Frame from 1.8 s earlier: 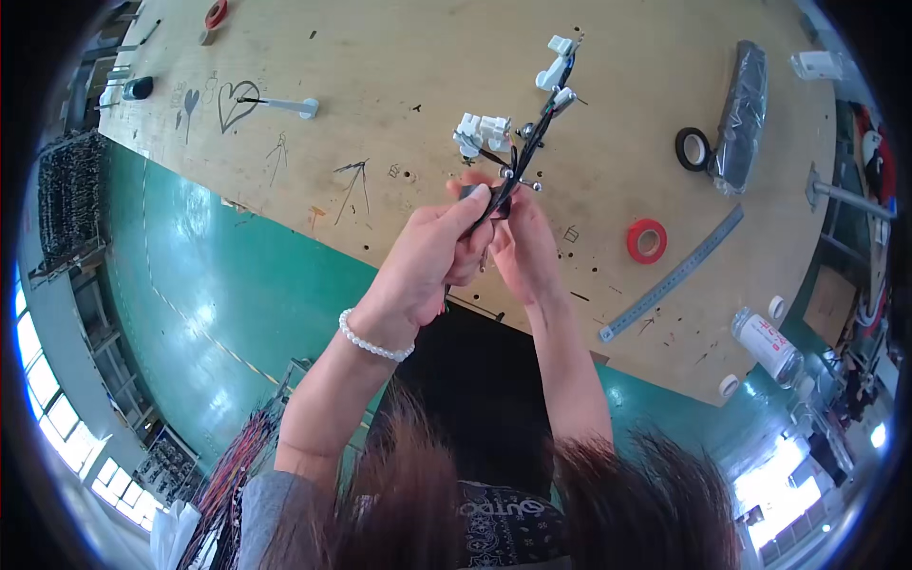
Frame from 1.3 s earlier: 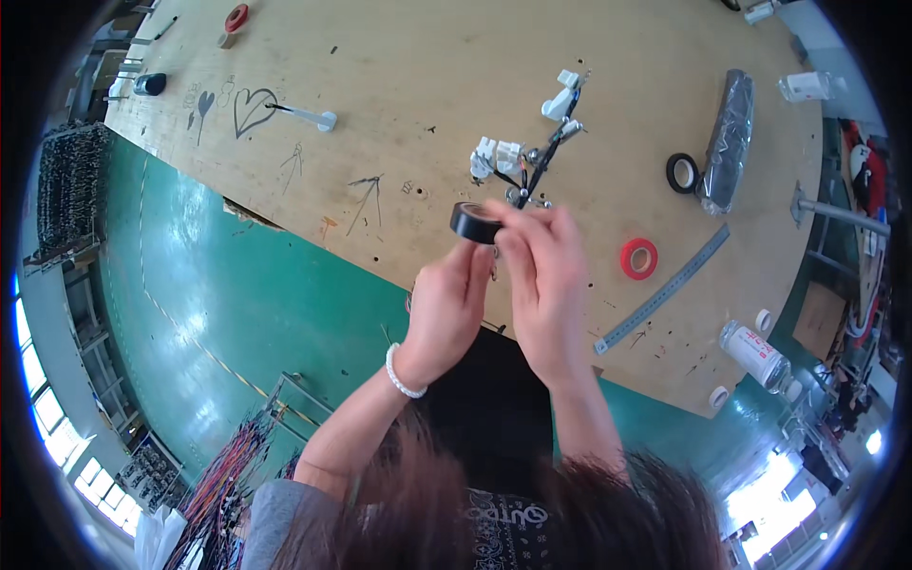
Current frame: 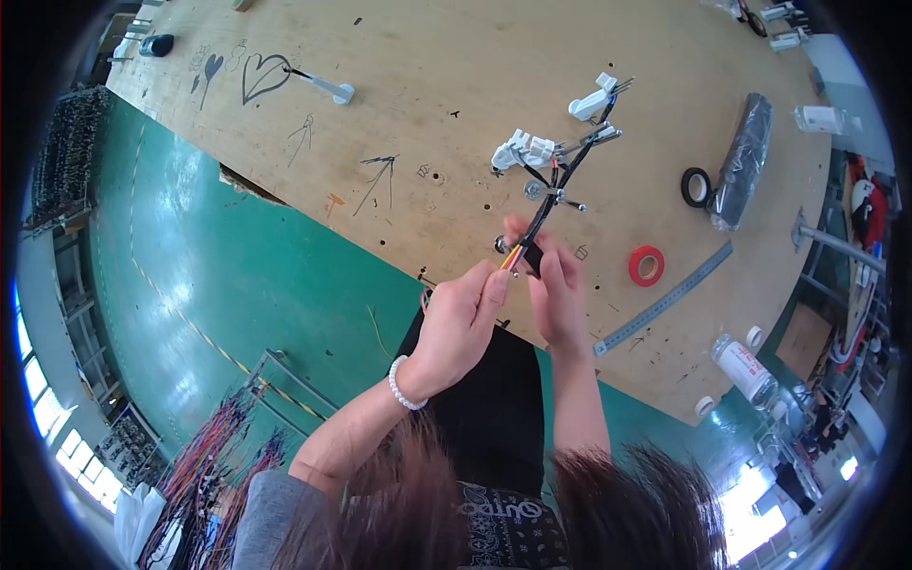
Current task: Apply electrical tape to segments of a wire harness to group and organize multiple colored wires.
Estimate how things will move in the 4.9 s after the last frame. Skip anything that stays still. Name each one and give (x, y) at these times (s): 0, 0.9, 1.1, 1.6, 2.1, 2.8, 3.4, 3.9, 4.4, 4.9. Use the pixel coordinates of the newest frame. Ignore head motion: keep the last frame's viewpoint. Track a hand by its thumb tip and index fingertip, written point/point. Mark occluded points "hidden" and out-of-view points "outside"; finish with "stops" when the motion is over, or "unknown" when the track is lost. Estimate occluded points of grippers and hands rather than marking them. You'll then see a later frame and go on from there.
black electrical tape roll: (530, 255) (502, 230) (516, 227) (490, 267) (488, 229) (481, 253) stops
black-sleeved wire harness: (507, 264) (492, 265) (489, 255) (492, 281) (489, 248) (491, 276) (438, 343) (428, 432) (382, 526) (347, 524)
left hand: (503, 276)/(491, 298) (482, 267)/(475, 302) (480, 255)/(474, 295) (495, 281)/(492, 289) (475, 242)/(460, 282) (487, 287)/(489, 311) (438, 378)/(430, 373) (421, 474)/(420, 471) (378, 533)/(381, 527) (341, 545)/(344, 543)
right hand: (543, 244)/(522, 245) (523, 244)/(499, 213) (519, 245)/(509, 216) (511, 271)/(517, 266) (512, 250)/(497, 229) (512, 303)/(502, 286) (488, 262)/(469, 271) (453, 358)/(441, 355) (386, 534)/(373, 523) (364, 525)/(356, 518)

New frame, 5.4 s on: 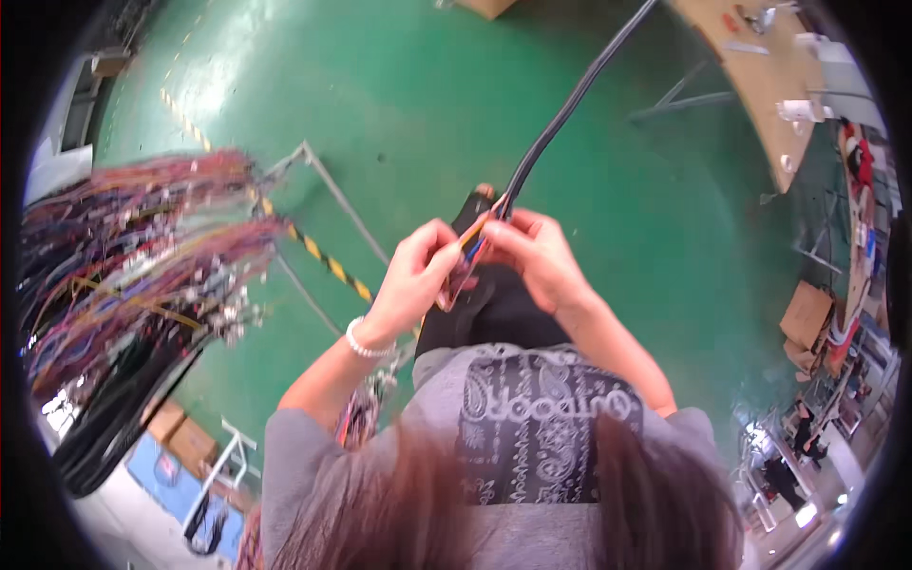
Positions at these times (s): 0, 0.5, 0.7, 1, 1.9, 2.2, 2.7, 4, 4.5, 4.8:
black-sleeved wire harness: (563, 114) (596, 81) (605, 89) (603, 92) (611, 140) (639, 122) (648, 125) (646, 152) (635, 131) (651, 101)
left hand: (456, 247)/(455, 260) (437, 271)/(437, 275) (443, 270)/(445, 273) (466, 293)/(461, 309) (484, 310)/(476, 335) (491, 311)/(483, 332) (521, 306)/(520, 311) (532, 304)/(528, 315) (524, 303)/(517, 320) (513, 299)/(506, 319)
right hand: (490, 227)/(480, 222) (486, 231)/(472, 235) (489, 260)/(473, 259) (507, 248)/(485, 247) (536, 271)/(525, 266) (531, 271)/(532, 279) (551, 286)/(544, 291) (568, 298)/(554, 297) (576, 247)/(562, 248) (570, 245)/(557, 251)

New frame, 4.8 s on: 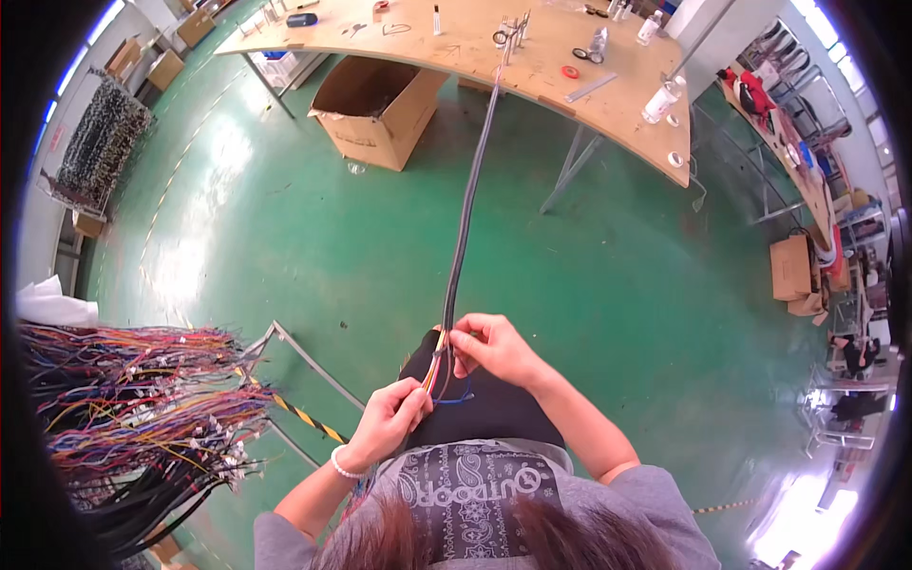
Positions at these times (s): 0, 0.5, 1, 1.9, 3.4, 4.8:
black-sleeved wire harness: (469, 199) (479, 204) (461, 187) (455, 128) (493, 60) (493, 34)
left hand: (422, 392)/(425, 410) (425, 353)/(432, 358) (428, 319)/(442, 327) (355, 328)/(354, 340) (498, 47)/(504, 57) (491, 34)/(491, 35)
right hand: (453, 337)/(449, 346) (448, 363)/(448, 371) (449, 362)/(458, 364) (489, 69)/(477, 75) (484, 66)/(474, 70) (486, 55)/(496, 56)

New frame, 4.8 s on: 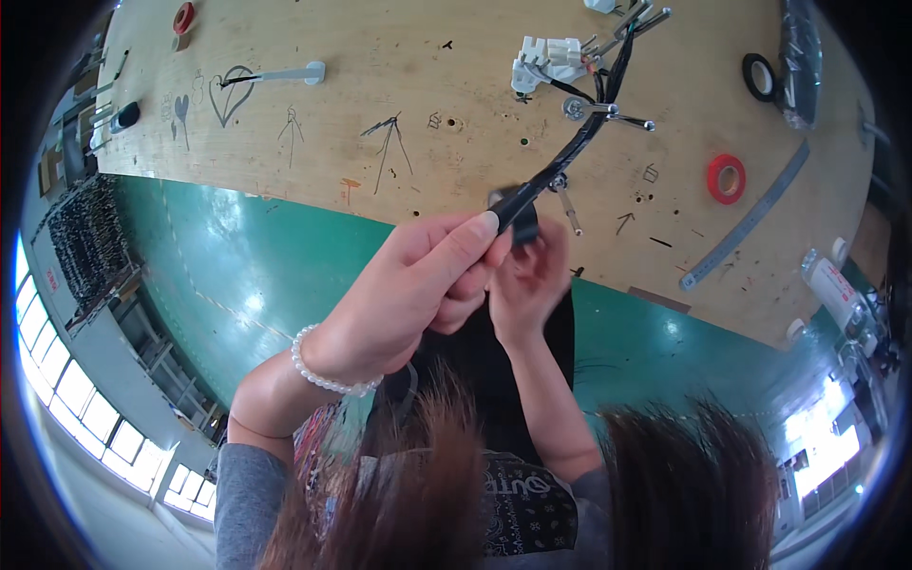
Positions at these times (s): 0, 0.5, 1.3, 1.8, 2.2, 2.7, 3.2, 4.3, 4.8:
black electrical tape roll: (516, 217) (492, 175) (479, 171) (537, 229) (497, 179) (552, 235) (512, 173) (508, 155) (501, 133)
black-sleeved wire harness: (494, 218) (511, 229) (496, 238) (507, 219) (502, 238) (516, 223) (509, 226) (504, 219) (494, 226)
left hand: (485, 216)/(489, 265) (511, 235)/(503, 266) (515, 250)/(503, 234) (502, 226)/(504, 263) (513, 246)/(503, 255) (504, 231)/(501, 270) (506, 230)/(497, 264) (490, 219)/(482, 267) (504, 232)/(474, 251)
right hand: (490, 231)/(522, 210) (565, 220)/(574, 185) (497, 199)/(518, 164) (528, 247)/(538, 220) (530, 205)/(542, 173) (535, 258)/(559, 231) (564, 257)/(576, 221) (516, 200)/(541, 156) (515, 147)/(552, 129)

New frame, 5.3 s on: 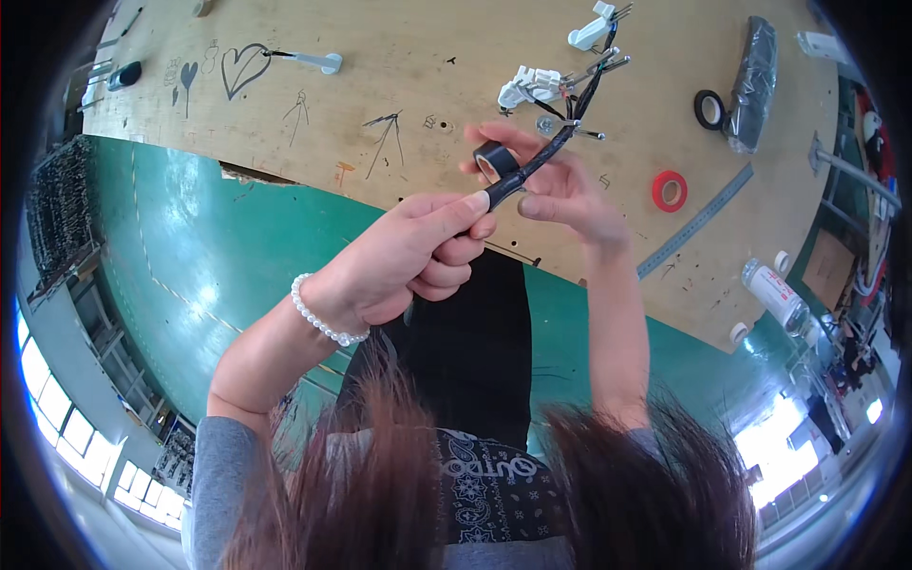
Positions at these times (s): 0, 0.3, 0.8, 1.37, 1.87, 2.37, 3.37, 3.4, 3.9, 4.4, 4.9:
black electrical tape roll: (496, 161) (550, 188) (546, 185) (542, 181) (541, 179) (602, 285) (592, 235) stops
red electrical tape roll: (668, 191) (668, 191) (668, 191) (668, 191) (668, 191) (668, 191) (656, 212) (642, 221) (530, 234) stops
black-sleeved wire harness: (490, 197) (489, 197) (506, 225) (514, 228) (511, 221) (506, 235) (507, 233) (504, 235) stops
left hand: (480, 196)/(472, 236) (480, 198)/(474, 241) (509, 238)/(489, 255) (516, 242)/(501, 251) (511, 233)/(505, 253) (507, 244)/(503, 233) (501, 258)/(494, 197) stops
right hand: (528, 195)/(505, 129) (540, 212)/(519, 162) (509, 149)/(503, 130) (576, 200)/(549, 183) (540, 192)/(523, 173) (584, 250)/(586, 245) (641, 220)/(657, 213) (634, 236)/(644, 228) (538, 239)/(518, 216) (539, 249)/(518, 214) (541, 236)/(522, 211)

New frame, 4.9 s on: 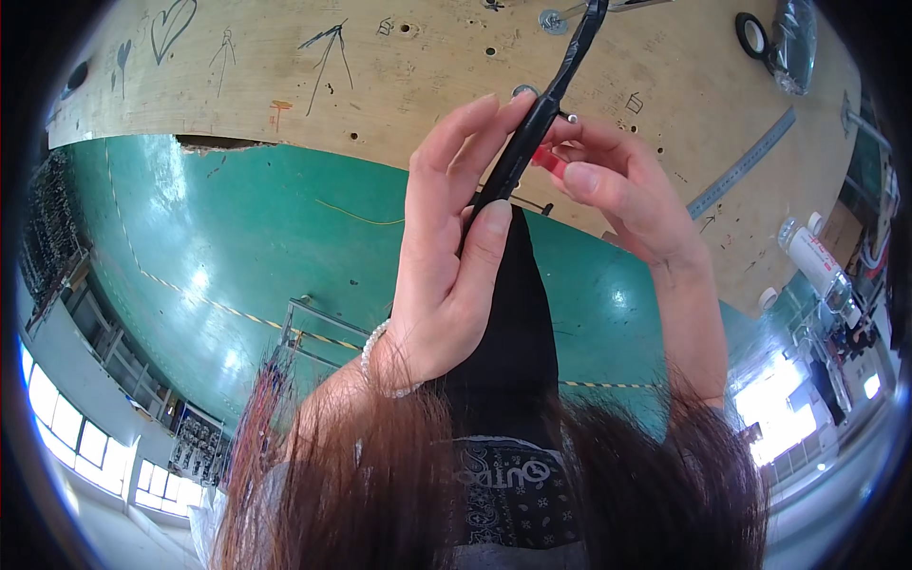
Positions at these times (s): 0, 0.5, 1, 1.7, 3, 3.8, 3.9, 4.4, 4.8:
black electrical tape roll: (621, 175) (621, 175) (621, 175) (621, 175) (621, 175) (621, 175) (621, 175) (621, 171) (536, 313)
red electrical tape roll: (551, 162) (556, 168) (567, 203) (473, 121) (411, 100) (574, 201) (641, 260) (715, 112) (715, 112)
black-sleeved wire harness: (503, 175) (501, 182) (506, 173) (516, 157) (497, 182) (518, 167) (499, 165) (453, 169) (373, 264)
left hand: (500, 205)/(477, 100) (499, 208)/(476, 102) (519, 182)/(525, 154) (496, 134)/(539, 192) (514, 161)/(516, 212) (502, 170)/(508, 233) (498, 175)/(494, 220) (407, 295)/(398, 301) (337, 367)/(337, 370)
right hand: (565, 167)/(528, 134) (574, 169)/(522, 128) (588, 263)/(601, 221) (569, 162)/(570, 145) (528, 84)/(516, 68) (544, 194)/(523, 187) (618, 207)/(612, 193) (614, 186)/(643, 178) (541, 316)/(528, 312)

